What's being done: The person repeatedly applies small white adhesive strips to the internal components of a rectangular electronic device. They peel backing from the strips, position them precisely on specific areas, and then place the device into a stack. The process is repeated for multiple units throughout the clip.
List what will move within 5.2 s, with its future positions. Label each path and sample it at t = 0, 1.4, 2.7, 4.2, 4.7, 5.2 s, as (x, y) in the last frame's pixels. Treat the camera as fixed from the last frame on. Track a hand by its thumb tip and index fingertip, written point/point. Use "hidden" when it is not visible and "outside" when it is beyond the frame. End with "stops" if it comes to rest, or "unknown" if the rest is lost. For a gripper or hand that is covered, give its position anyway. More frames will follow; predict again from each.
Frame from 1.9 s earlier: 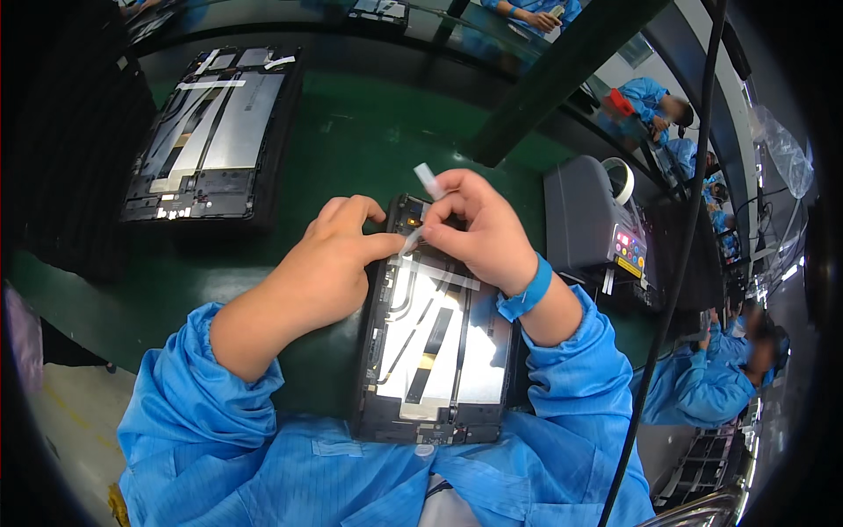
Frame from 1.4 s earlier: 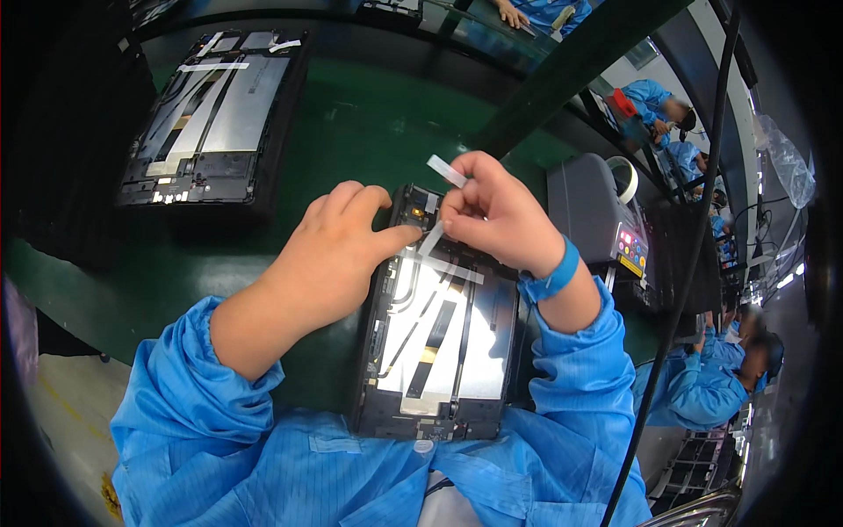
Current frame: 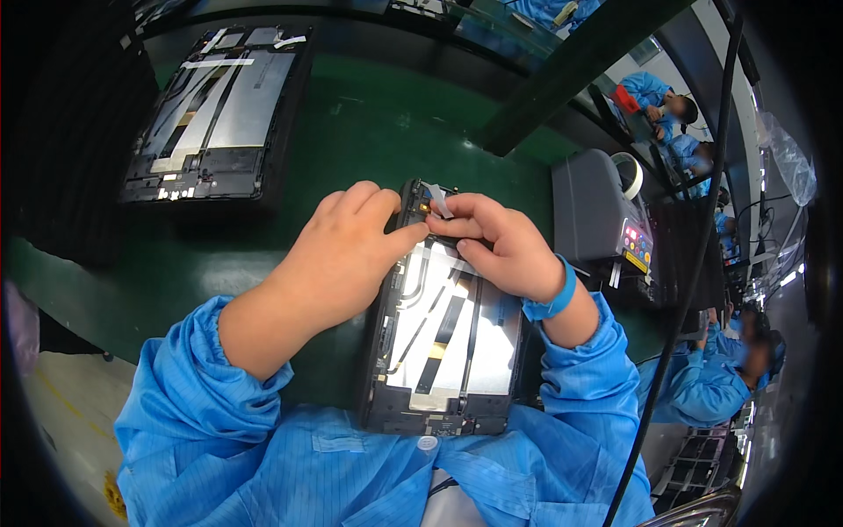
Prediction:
open black tablet assembly: (445, 314) (445, 314) (445, 314) (221, 66) (216, 85) (220, 79)
small white adhesive strip: hidden hidden hidden outside (206, 14) (215, 5)
small white adhesive strip: (439, 200) (546, 236) (496, 253) outside (292, 17) (297, 12)
left hand: (382, 250)/(418, 230) (490, 307)/(515, 262) (481, 239)/(489, 238) (98, 77)/(163, 49) (100, 94)/(163, 73) (87, 96)/(163, 73)
right hand: (466, 246)/(445, 206) (539, 267)/(539, 241) (503, 252)/(504, 249) (245, 110)/(311, 64) (251, 110)/(300, 78) (249, 95)/(299, 83)

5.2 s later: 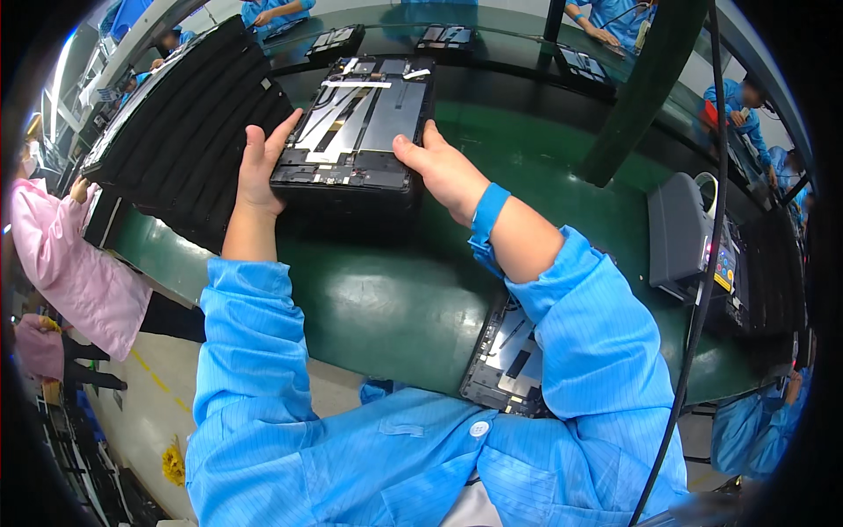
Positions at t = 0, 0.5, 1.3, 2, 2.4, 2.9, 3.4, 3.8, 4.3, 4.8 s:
small white adhesive strip: hidden hidden hidden (688, 297) (592, 349) (575, 291) (513, 218) (528, 225) (531, 258) (528, 249)
small white adhesive strip: hidden hidden hidden (693, 296) (592, 347) (606, 282) (528, 208) (537, 203) (530, 231) (547, 220)
left hand: (240, 124)/(305, 115) (257, 133)/(321, 134) (245, 228)/(250, 199) (561, 367)/(571, 356) (577, 359)/(573, 351) (519, 287)/(523, 272) (506, 273)/(511, 258) (506, 270)/(514, 252) (505, 268)/(520, 251) (509, 277)/(516, 254)
right hand: (390, 139)/(425, 129) (397, 131)/(429, 143) (582, 299)/(567, 269) (680, 302)/(668, 309) (584, 363)/(581, 361) (579, 304)/(584, 289) (534, 238)/(529, 219) (539, 246)/(540, 229) (539, 252)/(543, 248) (535, 242)/(539, 232)

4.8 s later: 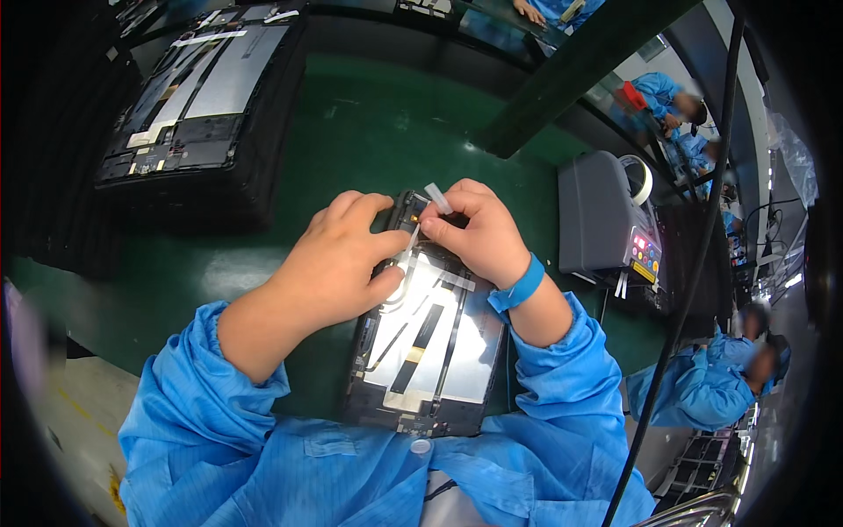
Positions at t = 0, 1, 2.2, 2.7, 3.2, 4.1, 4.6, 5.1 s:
small white adhesive strip: (414, 238) (425, 226) (433, 225) (433, 225) hidden hidden hidden hidden
small white adhesive strip: (437, 199) (436, 194) hidden (545, 288) (525, 217) (507, 236) (503, 214) (503, 237)
left hand: (390, 272)/(398, 243) (385, 273)/(405, 237) (474, 377)/(475, 372) (503, 307)/(531, 265) (472, 293)/(492, 267) (464, 284)/(487, 258) (480, 260)/(482, 254) (479, 260)/(485, 252)
right hand: (422, 227)/(427, 212) (431, 218)/(441, 222) (490, 374)/(497, 337) (550, 308)/(545, 303) (513, 260)/(526, 231) (508, 257)/(511, 248) (497, 252)/(506, 232) (514, 244)/(514, 247)

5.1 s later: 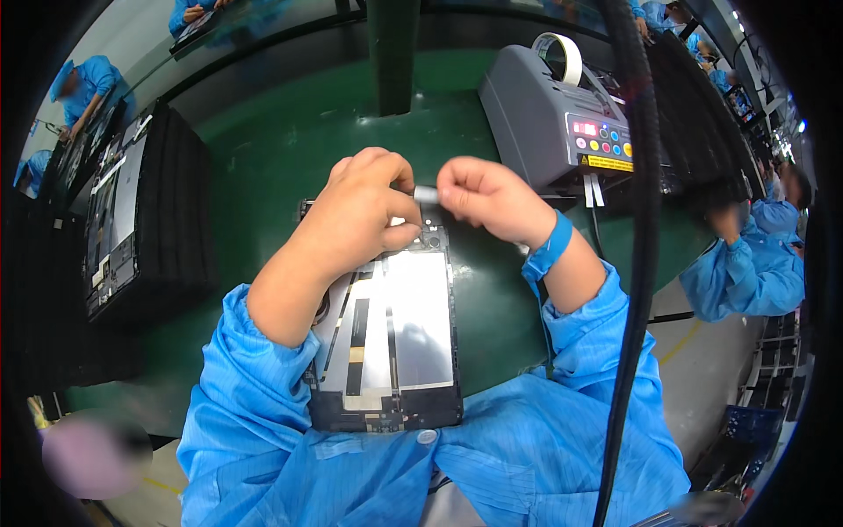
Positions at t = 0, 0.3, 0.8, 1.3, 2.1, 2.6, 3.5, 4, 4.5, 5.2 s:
open black tablet assembly: (382, 310) (382, 310) (382, 310) (382, 310) (382, 310) (380, 312) (71, 203) (97, 199) stops
stack of open black tablet assemblies: (658, 154) (658, 154) (658, 154) (658, 154) (658, 154) (658, 154) (658, 154) (658, 154) (658, 154) (609, 135)
small white adhesive strip: (425, 195) (413, 168) (426, 163) (425, 239) (428, 233) (428, 219) (109, 89) (134, 109) hidden hidden
left hand: (405, 231)/(407, 221) (407, 234)/(411, 223) (396, 234)/(416, 228) (403, 235)/(414, 228) (417, 225)/(404, 212) (370, 281)/(356, 239) (97, 307)/(48, 220) (104, 299)/(73, 225) (395, 426)/(452, 360) (616, 223)/(571, 173)
right hand: (435, 198)/(441, 201) (427, 225)/(424, 179) (437, 200)/(436, 182) (432, 229)/(439, 226) (436, 226)/(473, 208) (449, 217)/(452, 222) (105, 198)/(143, 131) (121, 219)/(137, 163) (629, 262)/(615, 221) (656, 178)/(638, 174)

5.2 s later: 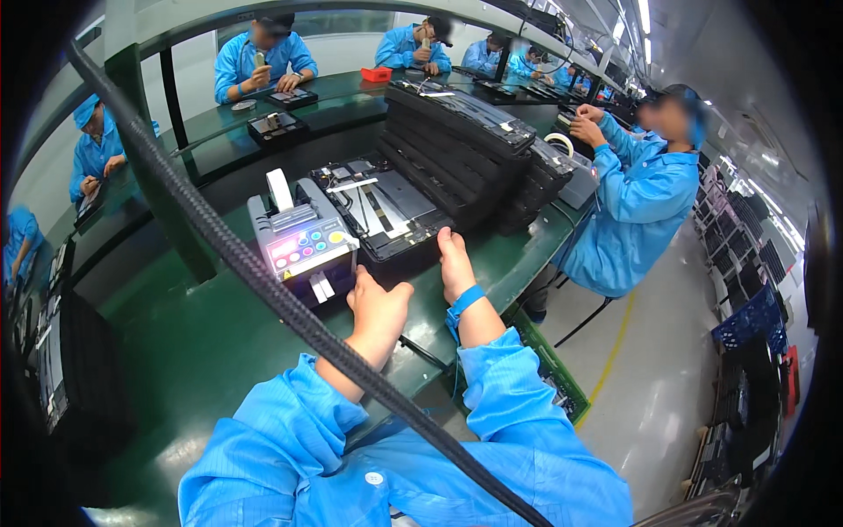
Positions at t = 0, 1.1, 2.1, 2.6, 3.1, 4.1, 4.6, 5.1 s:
stack of open black tablet assemblies: (381, 215) (469, 297) (239, 411) (244, 416) stops
small white adhesive strip: hidden hidden hidden hidden (251, 421) (180, 387) (155, 372) (169, 348)
small white adhesive strip: hidden hidden hidden hidden (264, 414) (195, 363) (158, 348) (170, 324)
left hand: (405, 290)/(355, 268) (470, 410)/(436, 354) (237, 515)/(224, 472) (195, 499)/(194, 466) (233, 457)/(226, 438) (189, 418)/(169, 399) (188, 406)/(175, 389) (190, 404)/(179, 380)
right hand: (442, 225)/(438, 229) (571, 326)/(548, 298) (314, 446)/(314, 397) (342, 302)/(344, 316) (267, 416)/(274, 416) (200, 389)/(195, 380) (177, 369)/(165, 358) (192, 360)/(189, 343)

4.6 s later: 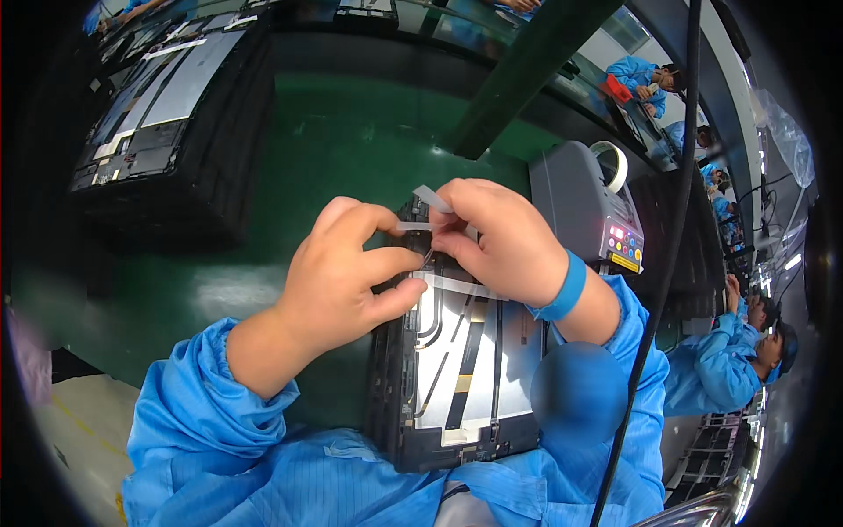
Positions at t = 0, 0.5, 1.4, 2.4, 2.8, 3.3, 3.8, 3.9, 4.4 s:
small white adhesive strip: (415, 227) (438, 208) (448, 246) (433, 248) (443, 235) (443, 228) (443, 228) (443, 228) hidden
small white adhesive strip: (432, 199) (450, 181) hidden (458, 203) (453, 201) (462, 239) (520, 252) (530, 255) (576, 267)
left hand: (406, 287)/(412, 260) (406, 284)/(424, 253) (414, 284)/(425, 257) (416, 282)/(422, 257) (410, 281)/(425, 256) (404, 279)/(423, 255) (489, 378)/(483, 373) (508, 382)/(507, 375) (516, 283)/(530, 256)
right hand: (438, 241)/(441, 221) (449, 240)/(456, 218) (462, 265)/(470, 247) (446, 230)/(446, 236) (449, 225)/(459, 231) (479, 265)/(445, 241) (506, 371)/(509, 356) (526, 377)/(530, 366) (573, 286)/(569, 276)

